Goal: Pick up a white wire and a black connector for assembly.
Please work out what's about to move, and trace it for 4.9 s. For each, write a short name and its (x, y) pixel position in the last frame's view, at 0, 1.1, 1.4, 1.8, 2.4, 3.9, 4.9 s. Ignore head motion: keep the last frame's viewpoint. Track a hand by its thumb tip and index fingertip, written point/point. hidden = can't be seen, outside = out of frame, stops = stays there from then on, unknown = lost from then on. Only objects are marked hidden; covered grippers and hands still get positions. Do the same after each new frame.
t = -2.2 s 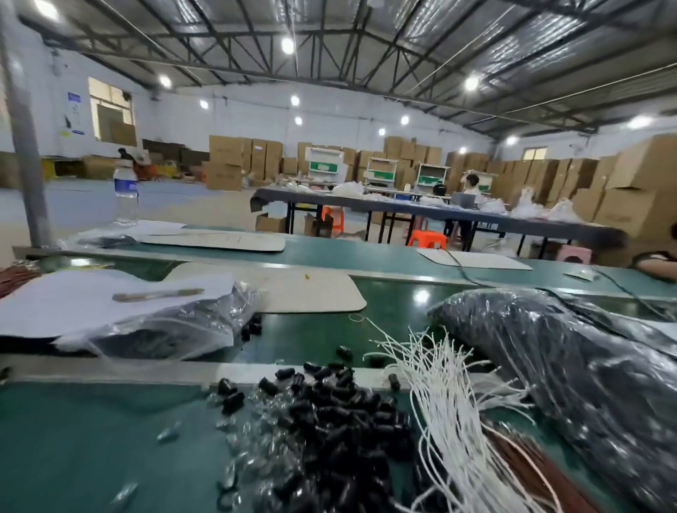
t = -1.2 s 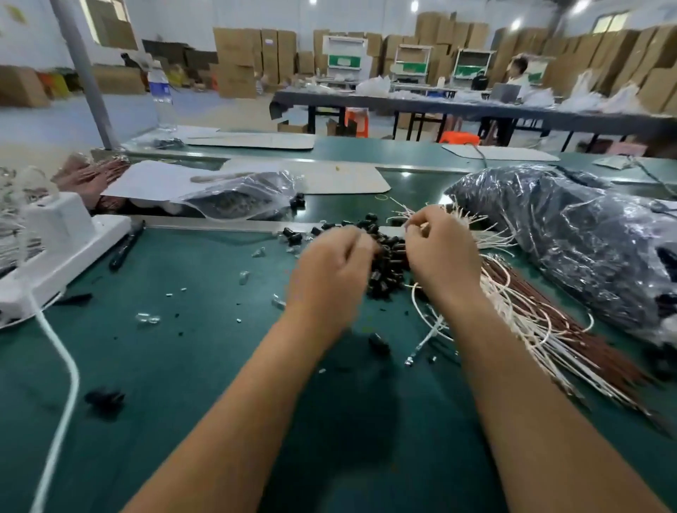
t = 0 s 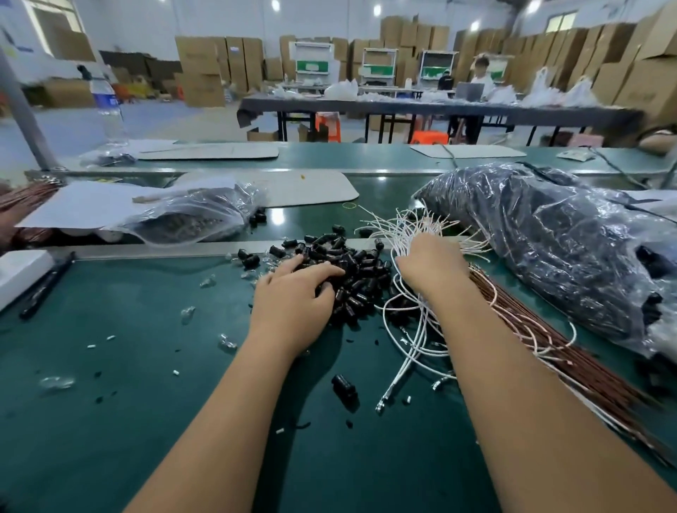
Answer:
white wire: (418, 264) (392, 224) (466, 213) (380, 239) (381, 288) stops
small black connector: (328, 280) (325, 258) (308, 257) (303, 263) (315, 265) (303, 245) (307, 247)
left hand: (325, 278)/(346, 264) (335, 253)/(335, 276) (314, 252)/(323, 253) (308, 255)/(322, 257) (318, 260)/(325, 269) (297, 244)/(308, 235) (301, 249)/(308, 237)
right hand: (410, 256)/(414, 257) (396, 216)/(383, 228) (475, 212)/(460, 219) (381, 233)/(372, 245) (338, 257)/(339, 263) (352, 262)/(342, 255) (355, 258)/(345, 253)

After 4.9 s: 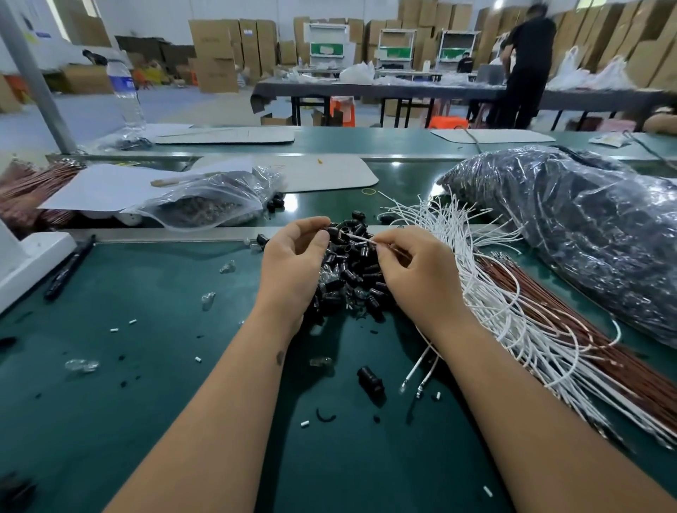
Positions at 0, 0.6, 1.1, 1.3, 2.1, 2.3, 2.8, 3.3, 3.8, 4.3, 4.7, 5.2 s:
white wire: (413, 275) (412, 275) (417, 279) (415, 281) (420, 289) (420, 290) (414, 286) (406, 245) (283, 233) (202, 305) (182, 325) (164, 332)
small black connector: (331, 232) (342, 235) (349, 241) (347, 245) (358, 247) (363, 252) (355, 253) (376, 235) (390, 246) (350, 250) (348, 251) (336, 248)
left hand: (325, 234)/(332, 220) (338, 237)/(345, 226) (346, 252)/(348, 234) (342, 256)/(347, 237) (357, 259)/(349, 243) (359, 267)/(353, 246) (342, 259)/(344, 234) (296, 231)/(314, 199) (251, 227)/(253, 224) (329, 253)/(348, 239) (332, 247)/(337, 245) (323, 242)/(326, 255)
right hand: (381, 244)/(370, 239) (379, 244)/(368, 238) (383, 243)/(372, 243) (378, 250)/(367, 252) (381, 250)/(364, 242) (379, 254)/(368, 234) (351, 257)/(348, 248) (382, 237)/(383, 238) (392, 244)/(393, 240) (360, 248)/(354, 243) (360, 252)/(351, 235) (376, 245)/(370, 240)

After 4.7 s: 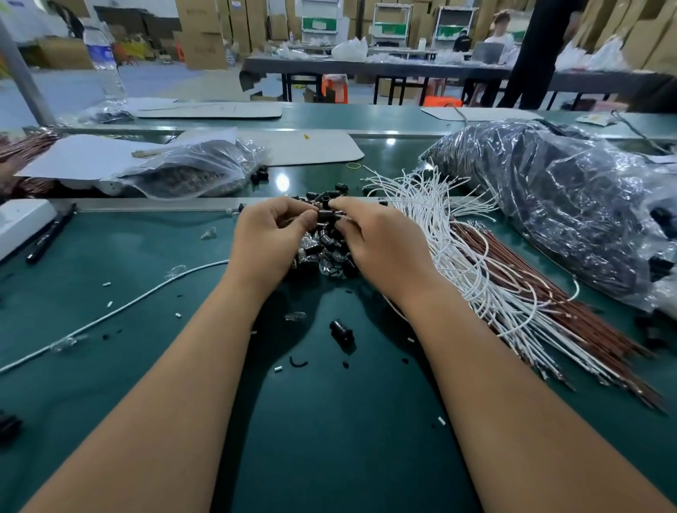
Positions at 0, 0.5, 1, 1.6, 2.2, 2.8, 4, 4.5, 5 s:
white wire: (164, 285) (146, 291) (143, 293) (149, 291) (164, 292) (163, 293) (191, 288) (160, 290) (139, 304)
small black connector: (327, 216) (315, 213) (311, 211) (321, 211) (330, 218) (328, 213) (357, 233) (261, 169) (297, 189)
brown wire: hidden hidden hidden hidden hidden hidden (500, 243) (422, 170) (366, 198)
left hand: (312, 213)/(317, 211) (302, 207)/(306, 219) (299, 206)/(304, 218) (310, 211)/(314, 209) (319, 219)/(321, 219) (323, 217)/(320, 213) (346, 228)/(348, 235) (240, 172)/(246, 176) (280, 184)/(283, 187)
right hand: (339, 217)/(330, 201) (354, 209)/(348, 205) (356, 213)/(347, 205) (355, 208)/(351, 209) (346, 217)/(342, 221) (334, 212)/(333, 203) (501, 229)/(496, 231) (422, 148)/(413, 148) (398, 183)/(390, 186)

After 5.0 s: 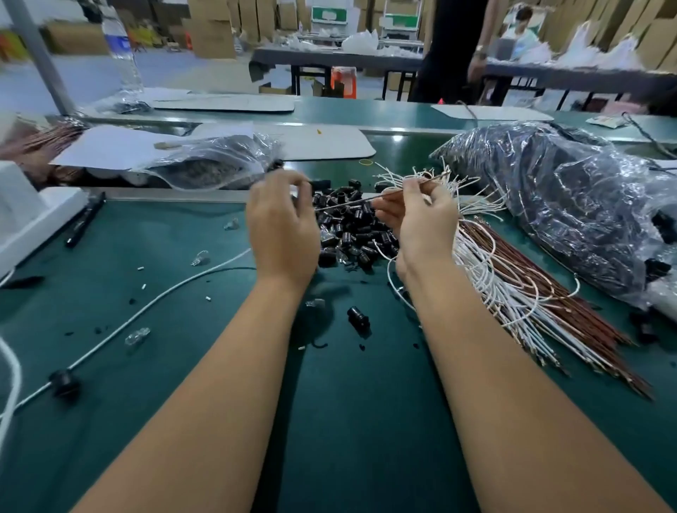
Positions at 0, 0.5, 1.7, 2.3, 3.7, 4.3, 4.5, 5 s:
white wire: (175, 287) (182, 290) (180, 288) (184, 288) (183, 274) (182, 278) stops
small black connector: (317, 186) (340, 194) (339, 207) (345, 206) (339, 205) (343, 208) stops
brown wire: (381, 196) (396, 196) (435, 179) (406, 195) (293, 223) (292, 233) stops
left hand: (302, 181)/(305, 183) (321, 193)/(324, 196) (326, 202)/(331, 203) (340, 215)/(338, 213) (326, 210)/(327, 205) (332, 216)/(334, 218) (329, 215)/(333, 220) (331, 217)/(329, 220)
right hand: (411, 182)/(404, 185) (340, 205)/(338, 207) (383, 190)/(384, 189) (352, 201)/(354, 200) (368, 194)/(367, 199) (363, 208)/(357, 202) (361, 209)/(357, 204) (362, 209)/(359, 207)

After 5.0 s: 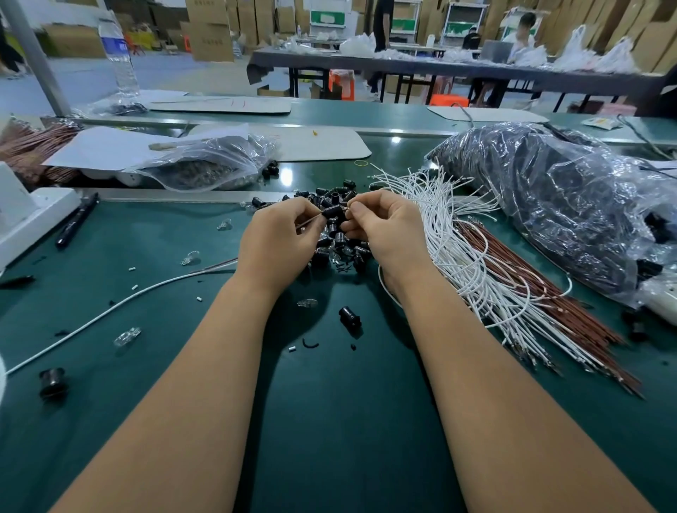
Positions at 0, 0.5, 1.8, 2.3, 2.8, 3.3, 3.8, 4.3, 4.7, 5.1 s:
small black connector: (333, 212) (337, 211) (280, 173) (270, 176) (313, 194) (334, 212) (338, 217) (338, 217) (339, 216) (335, 220)
brown wire: (280, 235) (275, 237) (222, 259) (217, 262) (242, 258) (247, 257) stops
small clear bulb: (307, 304) (307, 304) (307, 304) (305, 299) (347, 210) (351, 208) (350, 212) (352, 214) (352, 213) (347, 218)
left hand: (323, 216)/(320, 219) (324, 219)/(325, 225) (278, 189)/(285, 192) (268, 184)/(274, 191) (306, 202)/(308, 204) (324, 218)/(327, 220) (325, 221)/(331, 224) (326, 222)/(330, 224) (325, 221)/(328, 223) (324, 225)/(325, 228)
right hand: (354, 207)/(350, 206) (351, 208)/(352, 206) (336, 220)/(330, 220) (296, 299)/(310, 285) (347, 207)/(347, 212) (358, 197)/(351, 202) (350, 205)/(348, 209) (348, 206)/(350, 212) (351, 205)/(351, 211) (345, 213)/(347, 219)

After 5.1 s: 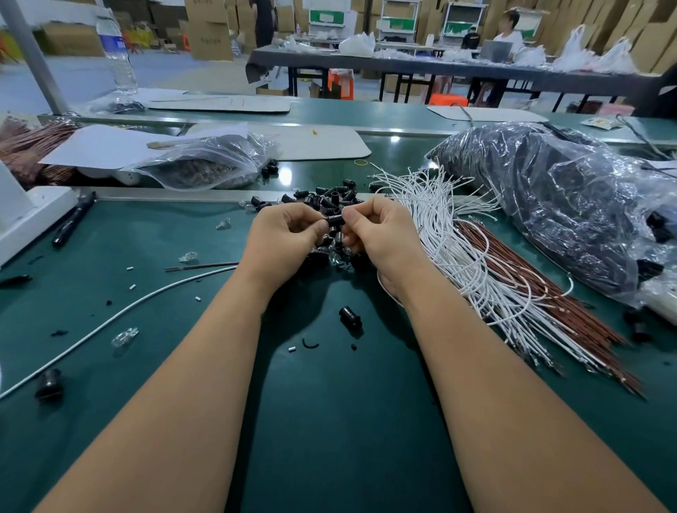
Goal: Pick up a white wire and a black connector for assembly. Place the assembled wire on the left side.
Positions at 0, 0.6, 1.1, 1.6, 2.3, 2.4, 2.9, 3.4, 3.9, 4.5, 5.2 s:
white wire: (175, 283) (176, 283) (188, 273) (46, 222) (3, 278) outside (1, 302) (18, 298) stops
small black connector: (335, 220) (330, 220) (375, 186) (192, 178) (228, 181) (202, 157) (147, 197) (162, 196) stops
brown wire: (249, 259) (244, 258) (282, 228) (95, 200) (121, 218) (106, 223) (94, 238) (104, 236) stops
small clear bulb: (347, 218) (342, 217) (388, 184) hidden hidden hidden hidden hidden hidden hidden hidden
small clear bulb: (125, 336) (125, 336) (125, 336) (125, 336) (125, 336) (125, 336) (41, 356) (318, 294) stops
black flanged socket: (49, 384) (49, 384) (49, 384) hidden hidden hidden (85, 362) hidden hidden hidden hidden
white wire: hidden hidden hidden hidden hidden hidden hidden hidden (415, 219) (386, 211) (376, 226)
small black connector: hidden hidden hidden hidden hidden hidden hidden hidden (308, 213) (325, 213) (323, 213)
left hand: (324, 225)/(325, 228) (320, 224)/(325, 228) (300, 219)/(303, 231) (109, 184)/(117, 178) (206, 186)/(224, 175) (181, 154)/(206, 148) (142, 220)/(165, 225) (297, 207)/(304, 202) (307, 212)/(326, 205) (338, 203)/(338, 216) (331, 205)/(338, 210)
right hand: (345, 212)/(347, 219) (338, 212)/(341, 220) (378, 191)/(384, 182) (353, 205)/(348, 193) (304, 226)/(293, 224) (267, 238)/(251, 237) (135, 350)/(59, 371) (370, 204)/(358, 198) (414, 215)/(406, 224) (374, 194)/(369, 200) (335, 212)/(334, 198)

